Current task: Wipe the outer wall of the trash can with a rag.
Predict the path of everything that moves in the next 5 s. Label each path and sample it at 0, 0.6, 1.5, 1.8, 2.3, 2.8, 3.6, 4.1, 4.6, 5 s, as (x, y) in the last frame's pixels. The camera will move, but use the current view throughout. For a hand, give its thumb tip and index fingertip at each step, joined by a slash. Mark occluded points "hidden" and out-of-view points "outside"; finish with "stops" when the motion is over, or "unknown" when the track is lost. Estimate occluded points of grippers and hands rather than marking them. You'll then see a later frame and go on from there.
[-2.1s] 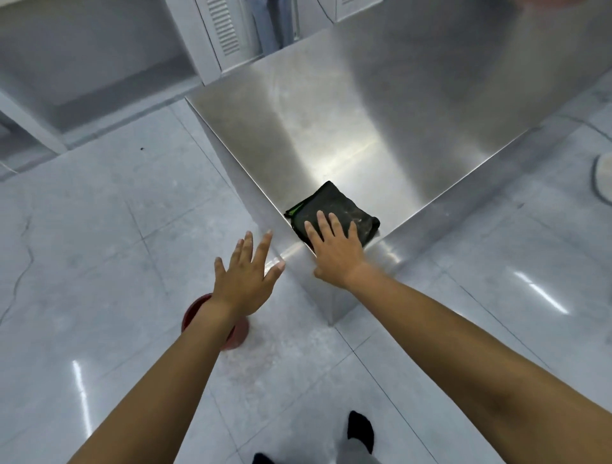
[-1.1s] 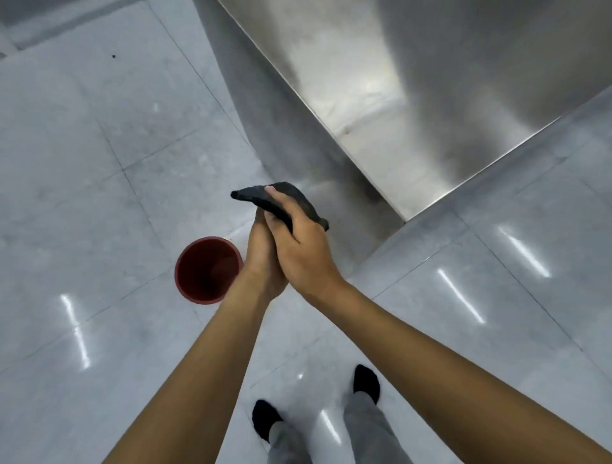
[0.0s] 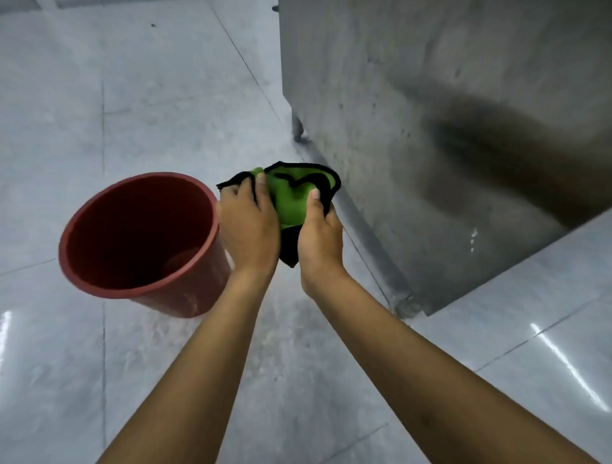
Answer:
dark gray and green rag: (286, 199) (311, 192) (292, 196) (291, 192) (269, 259) (347, 258) (303, 278) (251, 302) (230, 311) (266, 281)
red plastic trash can: (153, 247) (153, 247) (213, 261) (285, 278) (321, 317) (316, 307) (267, 327) (269, 327) (273, 322) (274, 318)
left hand: (256, 176)/(262, 194) (337, 161)/(345, 179) (252, 232)/(247, 192) (220, 236)/(234, 229) (260, 270)/(282, 275) (259, 255)/(264, 236) (195, 275)/(193, 279) (198, 273)/(201, 273) (181, 255)/(188, 260) (202, 276)/(222, 262)
right hand: (312, 186)/(299, 185) (355, 169)/(316, 168) (289, 187)/(285, 182) (275, 212)/(272, 206) (250, 279)/(261, 253) (340, 262)/(350, 269) (301, 291)/(304, 274) (245, 349)/(250, 309) (197, 366)/(199, 323) (255, 300)/(260, 276)

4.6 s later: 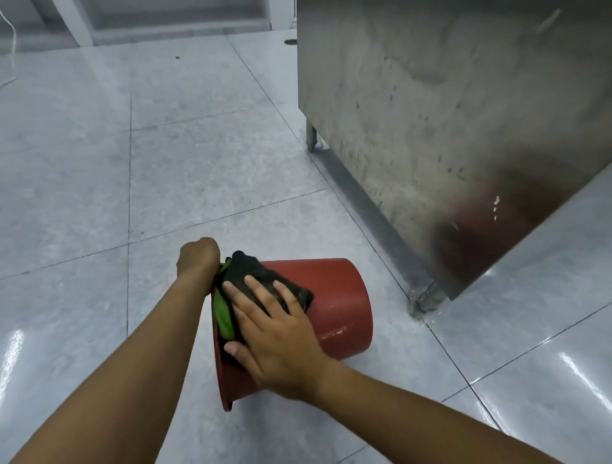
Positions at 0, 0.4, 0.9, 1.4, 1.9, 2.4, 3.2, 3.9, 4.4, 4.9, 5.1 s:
dark gray and green rag: (256, 292) (289, 268) (265, 280) (345, 278) (262, 299) (333, 278) (337, 290) (297, 291) (254, 296) (334, 294) (261, 295)
red plastic trash can: (292, 320) (292, 316) (305, 323) (297, 322) (300, 325) (287, 315) (281, 333) (275, 327) (291, 320) (289, 318) (296, 319)
left hand: (208, 242)/(212, 250) (232, 253)/(250, 242) (236, 259)/(249, 262) (237, 254)/(239, 252) (242, 250)/(243, 256) (238, 261)/(251, 251) (222, 238)/(236, 254) (218, 256)/(239, 248) (227, 246)/(244, 244) (224, 250)/(237, 242) (229, 238)/(240, 244)
right hand: (227, 339)/(227, 299) (282, 278)/(285, 260) (235, 311)/(239, 293) (337, 292)/(335, 279) (235, 322)/(249, 279) (311, 285)/(317, 261) (333, 305)/(332, 281) (285, 298)/(284, 271) (223, 350)/(218, 304) (310, 308)/(314, 276) (233, 333)/(231, 291)

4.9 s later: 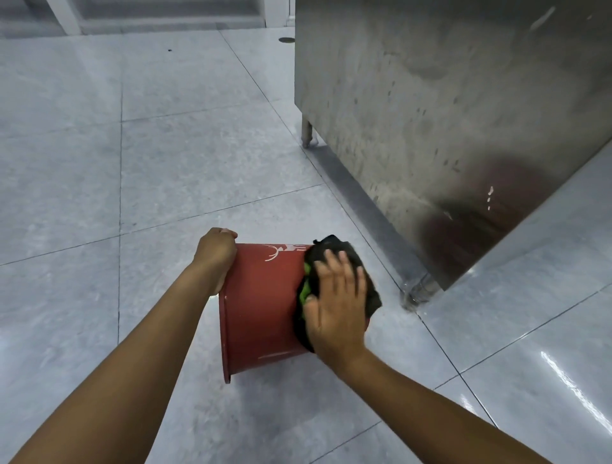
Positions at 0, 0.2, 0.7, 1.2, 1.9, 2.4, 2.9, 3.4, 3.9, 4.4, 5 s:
dark gray and green rag: (333, 282) (262, 282) (337, 267) (262, 271) (261, 275) (352, 276) (266, 268) (313, 276) (304, 276) (249, 289) (344, 282)
left hand: (222, 238)/(235, 232) (228, 226)/(238, 233) (224, 230)/(242, 224) (224, 238)/(241, 235) (231, 233)/(247, 240) (222, 237)/(239, 227) (223, 249)/(239, 239) (219, 243)/(237, 236) (221, 238)/(240, 229) (216, 240)/(230, 235) (223, 238)/(234, 223)
right hand: (309, 295)/(313, 265) (233, 319)/(231, 278) (329, 261)/(323, 240) (232, 293)/(230, 263) (231, 304)/(226, 269) (349, 272)/(343, 252) (232, 297)/(232, 261) (296, 302)/(290, 268) (281, 269)/(286, 255) (216, 338)/(214, 293) (340, 262)/(342, 252)

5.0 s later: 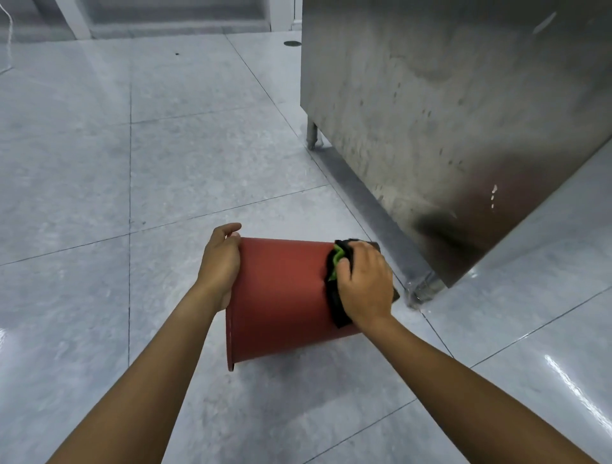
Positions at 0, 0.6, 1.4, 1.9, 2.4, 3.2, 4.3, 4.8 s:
dark gray and green rag: (350, 278) (267, 281) (367, 285) (380, 244) (401, 237) (380, 186) (357, 130) outside
red plastic trash can: (296, 295) (291, 301) (292, 290) (301, 286) (294, 277) stops
left hand: (234, 234)/(243, 220) (222, 237)/(240, 251) (311, 255)/(303, 272) (358, 295)/(344, 299) (341, 317)/(331, 312) (388, 284)/(414, 240) (340, 146)/(383, 38) unknown
right hand: (346, 258)/(348, 249) (235, 318)/(234, 273) (384, 267)/(371, 266) (398, 236)/(391, 232) (431, 227)/(425, 220) (417, 166)/(390, 159) (379, 40)/(342, 72) outside

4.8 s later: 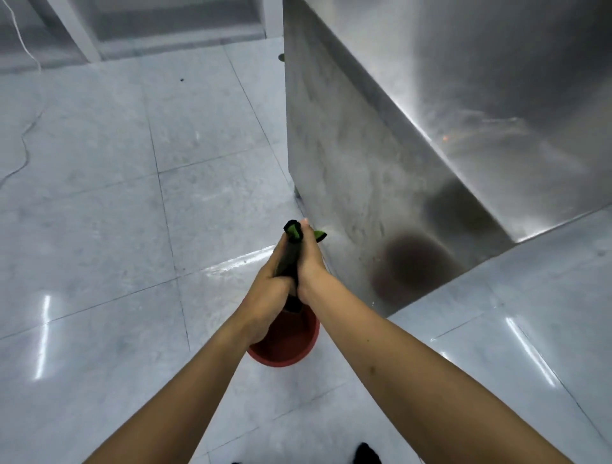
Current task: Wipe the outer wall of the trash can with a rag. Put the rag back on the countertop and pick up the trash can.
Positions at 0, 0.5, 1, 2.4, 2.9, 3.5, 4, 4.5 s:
dark gray and green rag: (293, 256) (305, 205) (415, 171) (497, 189) (504, 199) stops
left hand: (290, 283)/(302, 242) (350, 218)/(378, 199) (531, 82)/(546, 73) (442, 121)/(438, 89) (234, 246)/(224, 243) (248, 310)/(236, 300) (261, 314)/(245, 312) (255, 330)/(240, 332)
right hand: (300, 220)/(284, 239) (352, 129)/(349, 168) (528, 38)/(501, 88) (523, 111)/(504, 110) (278, 221)/(284, 199) (288, 315)/(303, 292) (292, 311)/(312, 297) (293, 313)/(311, 304)

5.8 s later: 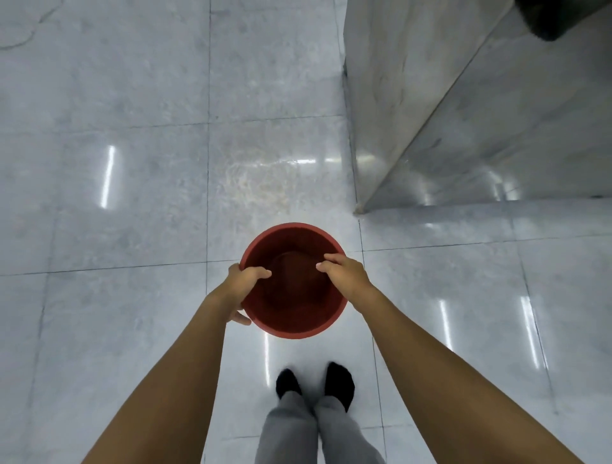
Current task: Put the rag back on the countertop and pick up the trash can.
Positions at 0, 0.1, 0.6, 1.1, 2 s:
red plastic trash can: (294, 280) (300, 288) (360, 335) (433, 362) (457, 340)
left hand: (269, 274)/(251, 271) (277, 290)/(259, 284) (340, 363)/(320, 336) (435, 396)/(405, 368) (458, 356)/(438, 339)
right hand: (316, 264)/(320, 255) (326, 273)/(329, 266) (403, 329)/(402, 333) (490, 366)/(485, 367) (501, 340)/(500, 340)

